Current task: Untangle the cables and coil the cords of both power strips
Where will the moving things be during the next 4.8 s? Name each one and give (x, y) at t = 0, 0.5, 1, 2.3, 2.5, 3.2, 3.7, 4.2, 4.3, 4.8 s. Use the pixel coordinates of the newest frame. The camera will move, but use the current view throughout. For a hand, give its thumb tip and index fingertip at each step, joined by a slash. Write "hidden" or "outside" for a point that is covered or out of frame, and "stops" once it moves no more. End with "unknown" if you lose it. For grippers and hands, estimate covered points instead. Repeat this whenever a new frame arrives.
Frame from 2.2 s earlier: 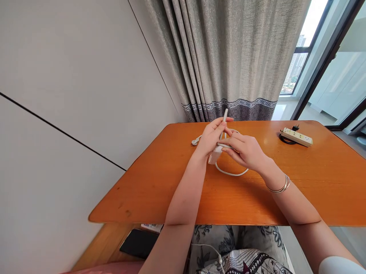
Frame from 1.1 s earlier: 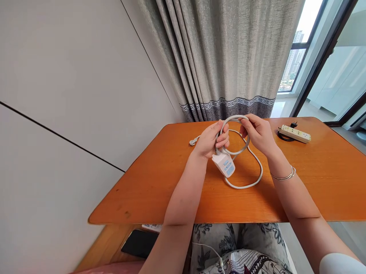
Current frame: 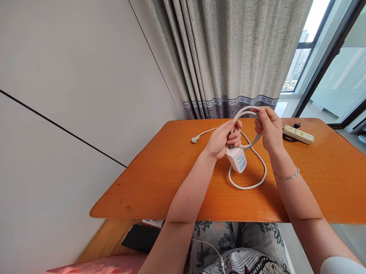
white and blue power strip with gray cord: (237, 158) (238, 160) (229, 147) (216, 138) (217, 137) (233, 162) stops
left hand: (238, 116)/(240, 128) (245, 120)/(241, 133) (202, 101)/(207, 118) (198, 101)/(205, 119) (209, 103)/(213, 122) (221, 116)/(223, 130) (216, 112)/(221, 126) (218, 113)/(221, 126) stops
right hand: (261, 107)/(253, 116) (267, 106)/(259, 113) (239, 122)/(232, 123) (236, 147)/(234, 144) (232, 150)/(230, 147) (256, 113)/(243, 111) (250, 112)/(241, 111) (251, 112)/(241, 117) (251, 113)/(240, 117) (256, 110)/(250, 129)

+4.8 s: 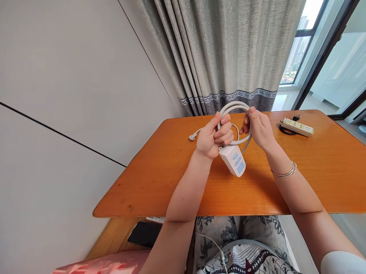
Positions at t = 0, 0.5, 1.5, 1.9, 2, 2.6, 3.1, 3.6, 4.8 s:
white and blue power strip with gray cord: (233, 159) (233, 155) (225, 145) (201, 135) (202, 135) (204, 134) (213, 155) (221, 166) (227, 164)
left hand: (216, 108)/(218, 122) (206, 108)/(213, 120) (181, 99)/(197, 116) (134, 97)/(159, 111) (135, 98)/(161, 108) (177, 99)/(191, 104) (230, 120)/(234, 125) (218, 110)/(224, 135) (208, 107)/(218, 122)
right hand: (251, 102)/(247, 124) (245, 107)/(239, 122) (224, 129)/(224, 131) (238, 120)/(232, 111) (240, 118)/(232, 112) (226, 145)/(213, 139) (230, 138)/(223, 127) (242, 120)/(236, 121) (250, 102)/(232, 115)

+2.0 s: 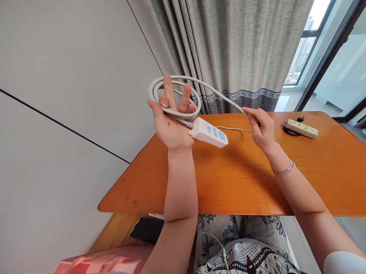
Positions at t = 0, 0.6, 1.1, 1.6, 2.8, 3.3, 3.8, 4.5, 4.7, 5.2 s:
white and blue power strip with gray cord: (208, 133) (210, 132) (220, 153) (227, 164) (233, 162) (234, 160) (233, 161) (211, 138) (200, 133) (201, 140)
left hand: (145, 94)/(170, 105) (185, 97)/(199, 102) (237, 118)/(241, 124) (225, 109)/(230, 134) (215, 105)/(225, 121) (206, 105)/(217, 117) (210, 100)/(231, 110) (155, 94)/(184, 109) (139, 101)/(163, 96) (177, 94)/(180, 86)
right hand: (246, 117)/(238, 111) (232, 143)/(219, 138) (237, 136)/(230, 126) (250, 119)/(243, 120) (258, 101)/(239, 114) (251, 109)/(238, 121) (247, 110)/(241, 127) (229, 144)/(225, 133) (235, 135)/(229, 128) (233, 135)/(225, 134)

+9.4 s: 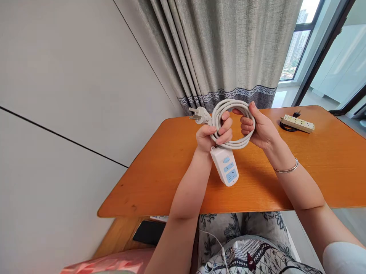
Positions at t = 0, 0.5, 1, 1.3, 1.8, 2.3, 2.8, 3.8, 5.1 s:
white and blue power strip with gray cord: (225, 164) (226, 152) (234, 148) (230, 150) (221, 147) (229, 148) (227, 149) (220, 133) (235, 121)
left hand: (220, 124)/(222, 121) (237, 118)/(235, 117) (228, 104)/(222, 115) (231, 107)/(228, 111) (237, 117)/(229, 118) (236, 112)/(228, 119) (234, 107)/(224, 120) (195, 99)/(192, 112) (223, 115)/(231, 116)
right hand: (249, 93)/(231, 112) (249, 98)/(244, 113) (243, 102)/(234, 105) (248, 97)/(234, 104) (251, 96)/(234, 104) (252, 97)/(236, 105) (250, 96)/(235, 104) (230, 143)/(224, 130) (243, 114)/(242, 112)

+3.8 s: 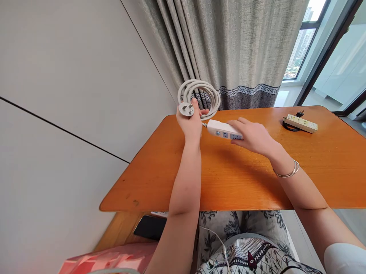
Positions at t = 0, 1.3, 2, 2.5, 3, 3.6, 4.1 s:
white and blue power strip with gray cord: (224, 131) (239, 119) (247, 104) (244, 104) (269, 120) (322, 149) (326, 151)
left hand: (199, 95)/(196, 109) (227, 112)/(234, 114) (237, 116)/(232, 108) (230, 110)/(227, 111) (204, 99)/(214, 98) (230, 111)/(228, 105) (237, 115)/(235, 109)
right hand: (233, 141)/(227, 127) (247, 112)/(246, 109) (256, 103)/(255, 102) (251, 105)/(250, 103) (277, 120)/(279, 120) (328, 152)/(328, 148) (336, 151)/(346, 151)

